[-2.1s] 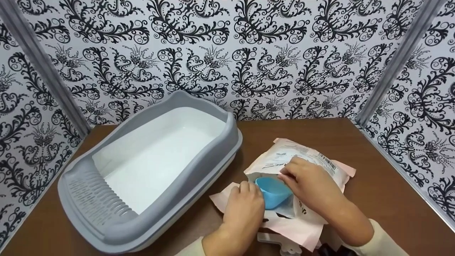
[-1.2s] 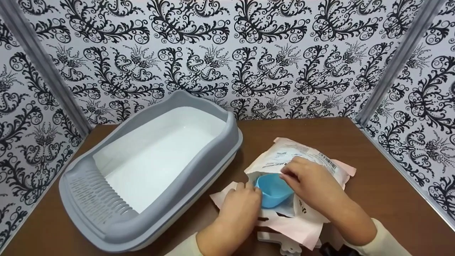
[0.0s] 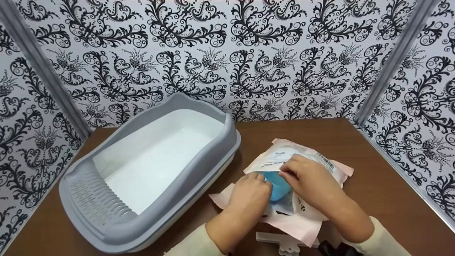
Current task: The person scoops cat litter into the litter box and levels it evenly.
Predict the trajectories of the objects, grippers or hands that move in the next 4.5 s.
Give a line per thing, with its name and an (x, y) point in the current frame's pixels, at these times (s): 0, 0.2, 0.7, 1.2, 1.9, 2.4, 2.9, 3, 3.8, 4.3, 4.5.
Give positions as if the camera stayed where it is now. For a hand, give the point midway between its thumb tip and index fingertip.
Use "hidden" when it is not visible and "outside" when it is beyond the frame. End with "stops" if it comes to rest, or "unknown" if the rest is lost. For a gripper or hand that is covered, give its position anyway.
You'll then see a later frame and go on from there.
blue plastic scoop: (277, 186) (281, 184) (284, 181) (284, 174) (283, 175) (283, 176) (281, 178) (281, 177) (273, 180) (269, 183) (268, 184)
left hand: (266, 190) (271, 191) (277, 188) (282, 180) (283, 177) (277, 186) (274, 188) (273, 189) (262, 189) (255, 192) (252, 192)

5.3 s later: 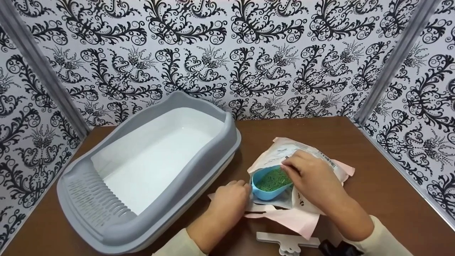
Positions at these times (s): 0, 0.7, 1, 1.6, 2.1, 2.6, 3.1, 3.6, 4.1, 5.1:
blue plastic scoop: (267, 184) (266, 184) (259, 183) (251, 183) (240, 183) (222, 166) (198, 151) (185, 147) (167, 137) (149, 127)

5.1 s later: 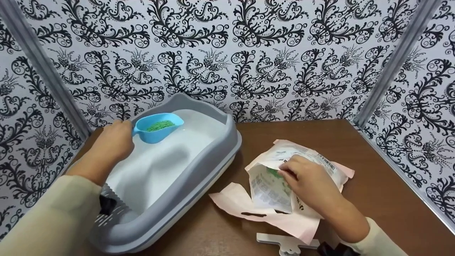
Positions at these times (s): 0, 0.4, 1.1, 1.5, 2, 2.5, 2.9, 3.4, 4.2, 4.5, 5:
blue plastic scoop: (151, 129) (153, 132) (154, 143) (156, 147) (157, 146) (155, 141) (155, 137) (156, 135) (157, 131) (156, 126) (170, 129)
left hand: (130, 138) (133, 136) (139, 141) (143, 145) (143, 141) (142, 138) (142, 135) (143, 133) (140, 132) (134, 134) (144, 144)

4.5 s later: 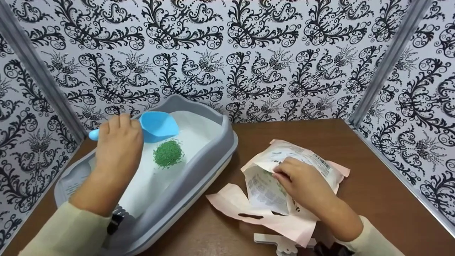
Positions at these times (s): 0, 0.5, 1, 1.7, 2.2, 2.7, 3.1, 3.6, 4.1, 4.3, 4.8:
blue plastic scoop: (151, 128) (166, 131) (189, 143) (206, 148) (223, 166) (235, 188) (237, 197) (238, 199) (242, 199) (245, 198) (254, 194)
left hand: (130, 137) (139, 147) (163, 158) (179, 167) (197, 177) (208, 197) (218, 202) (217, 204) (221, 205) (226, 203) (239, 196)

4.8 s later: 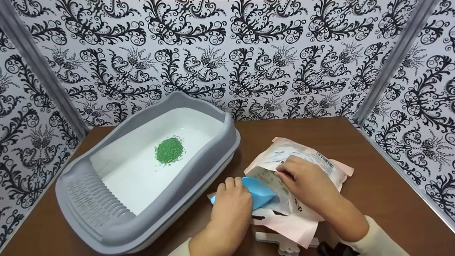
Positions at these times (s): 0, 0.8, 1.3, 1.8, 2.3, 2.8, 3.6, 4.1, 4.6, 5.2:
blue plastic scoop: (256, 193) (268, 186) (273, 179) (277, 174) (280, 174) (281, 172) (276, 174) (273, 173) (270, 174) (267, 178)
left hand: (241, 194) (256, 189) (263, 184) (268, 176) (271, 178) (273, 176) (266, 171) (262, 176) (260, 180) (252, 189)
right hand: (278, 176) (279, 173) (281, 169) (282, 168) (283, 164) (283, 165) (280, 166) stops

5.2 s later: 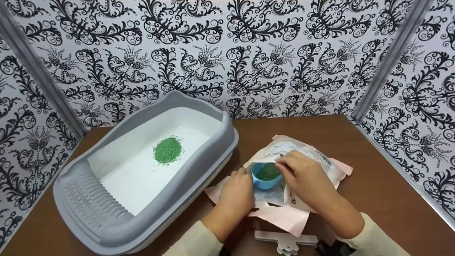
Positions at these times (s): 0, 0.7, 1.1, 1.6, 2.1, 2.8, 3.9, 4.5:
blue plastic scoop: (265, 177) (262, 180) (261, 181) (258, 183) (252, 182) (236, 177) (200, 152) (170, 147)
left hand: (250, 188) (245, 192) (243, 191) (238, 191) (228, 190) (207, 186) (173, 166) (144, 161)

